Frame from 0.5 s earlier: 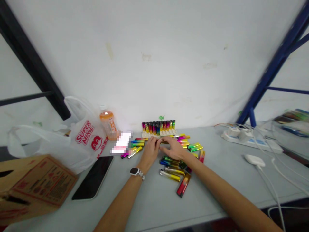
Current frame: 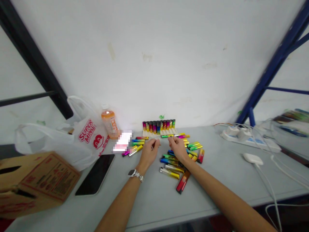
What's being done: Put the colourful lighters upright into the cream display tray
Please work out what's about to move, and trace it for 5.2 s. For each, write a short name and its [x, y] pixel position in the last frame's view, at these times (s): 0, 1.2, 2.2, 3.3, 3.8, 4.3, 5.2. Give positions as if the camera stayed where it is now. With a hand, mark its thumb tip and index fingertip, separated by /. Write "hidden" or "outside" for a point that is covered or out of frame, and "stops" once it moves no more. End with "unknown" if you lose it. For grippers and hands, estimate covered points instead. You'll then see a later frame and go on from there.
silver and gold lighter: [171, 140] [174, 132] [173, 125] [171, 126] hidden hidden hidden
green and gold lighter: [167, 136] [167, 136] [169, 135] [164, 142] [162, 141] [176, 141] [175, 137]
left hand: [159, 139]/[160, 146] [164, 144]/[164, 148] [164, 140]/[166, 138] [164, 142]/[163, 142] [164, 140]/[164, 138] [160, 142]/[161, 143] [165, 145]/[165, 148]
right hand: [168, 137]/[171, 146] [173, 133]/[172, 134] [173, 123]/[172, 122] [170, 124]/[169, 120] [162, 137]/[160, 142] [168, 138]/[171, 147] [175, 133]/[167, 136]

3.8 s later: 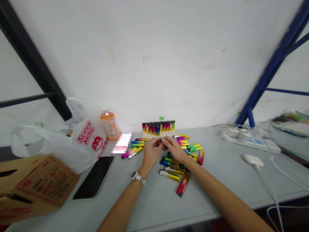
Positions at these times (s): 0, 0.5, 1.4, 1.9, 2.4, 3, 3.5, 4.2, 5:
green and gold lighter: [162, 143] [176, 143] [174, 139] [178, 128] [174, 126] [176, 126] hidden hidden hidden
red and orange lighter: [183, 185] [183, 185] [183, 185] [183, 185] [183, 185] [183, 185] [183, 185] [181, 194] [168, 163]
red and gold lighter: [201, 158] [201, 158] [201, 158] [201, 158] [201, 158] [201, 158] [193, 159] [181, 161] [177, 159]
silver and yellow lighter: [169, 175] [169, 175] [169, 175] [169, 175] [169, 175] [169, 175] [174, 176] [154, 166] hidden
left hand: [165, 142]/[164, 140] [160, 144]/[161, 145] [165, 147]/[165, 150] [170, 151]/[170, 153] [169, 155]/[171, 155] [171, 152]/[171, 150] [184, 154]/[182, 146] [186, 176]/[177, 156] [162, 148]/[164, 147]
right hand: [162, 139]/[160, 144] [169, 140]/[172, 149] [175, 134]/[167, 138] [177, 128]/[175, 125] [175, 125]/[174, 124] [176, 129]/[175, 121] [180, 141]/[178, 138] [173, 137]/[172, 137] [170, 144]/[171, 144]

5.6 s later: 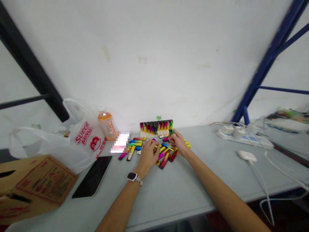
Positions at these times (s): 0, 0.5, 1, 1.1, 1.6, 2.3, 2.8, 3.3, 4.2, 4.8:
green metallic lighter: [171, 133] [176, 139] [175, 139] [175, 139] [176, 139] [169, 130] [156, 127] [158, 128] hidden hidden
blue metallic lighter: hidden hidden hidden hidden hidden hidden hidden hidden [166, 132] [174, 139]
right hand: [169, 134]/[170, 135] [175, 131]/[175, 144] unknown

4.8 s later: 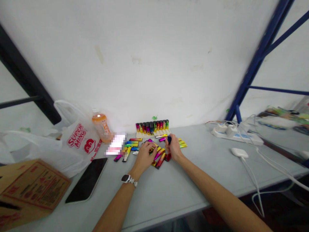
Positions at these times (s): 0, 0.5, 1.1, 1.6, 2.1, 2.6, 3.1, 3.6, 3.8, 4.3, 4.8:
blue metallic lighter: [169, 139] [170, 140] [161, 135] [163, 138] [163, 127] [157, 126] [158, 128] hidden hidden hidden hidden
purple metallic lighter: hidden hidden hidden hidden hidden [160, 139] [160, 139] [161, 138] [161, 139] [164, 131] [166, 138]
right hand: [170, 131]/[168, 143] [168, 132]/[165, 141] [161, 135]/[158, 135] [162, 144]/[163, 142] [159, 127]/[160, 128] [158, 126]/[157, 124] [158, 127]/[156, 123] [163, 143]/[162, 137] [163, 142]/[162, 138] [161, 130]/[160, 133] [162, 136]/[164, 143]

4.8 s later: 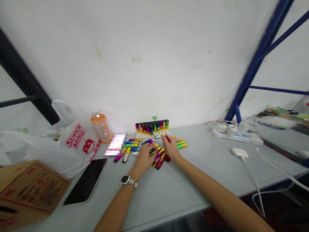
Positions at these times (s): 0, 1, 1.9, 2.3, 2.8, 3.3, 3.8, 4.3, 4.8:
purple metallic lighter: [166, 138] [165, 126] [162, 127] hidden hidden hidden hidden hidden hidden
silver and gold lighter: [158, 137] [158, 137] [158, 137] [158, 137] [159, 132] [167, 137] [167, 137] [168, 132] [164, 126]
right hand: [162, 136]/[164, 143] [163, 125]/[163, 123] [162, 126]/[159, 123] [163, 135]/[160, 126] [159, 135]/[159, 134] [163, 136]/[166, 142] [164, 137]/[165, 143] [165, 130]/[165, 131] [166, 125]/[164, 124]

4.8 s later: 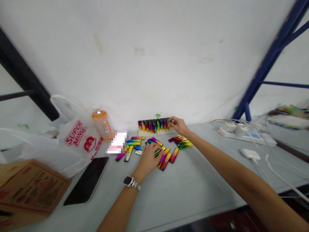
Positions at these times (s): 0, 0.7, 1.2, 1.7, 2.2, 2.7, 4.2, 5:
magenta and gold lighter: [174, 139] [174, 139] [165, 141] [166, 135] [175, 137] [174, 140] [157, 125] hidden
right hand: [170, 123]/[168, 122] [173, 134]/[168, 124] [165, 143]/[164, 140] [163, 138]/[162, 138] [171, 128]/[167, 136] [171, 133]/[171, 142] [158, 125]/[156, 124] [172, 138]/[171, 133]

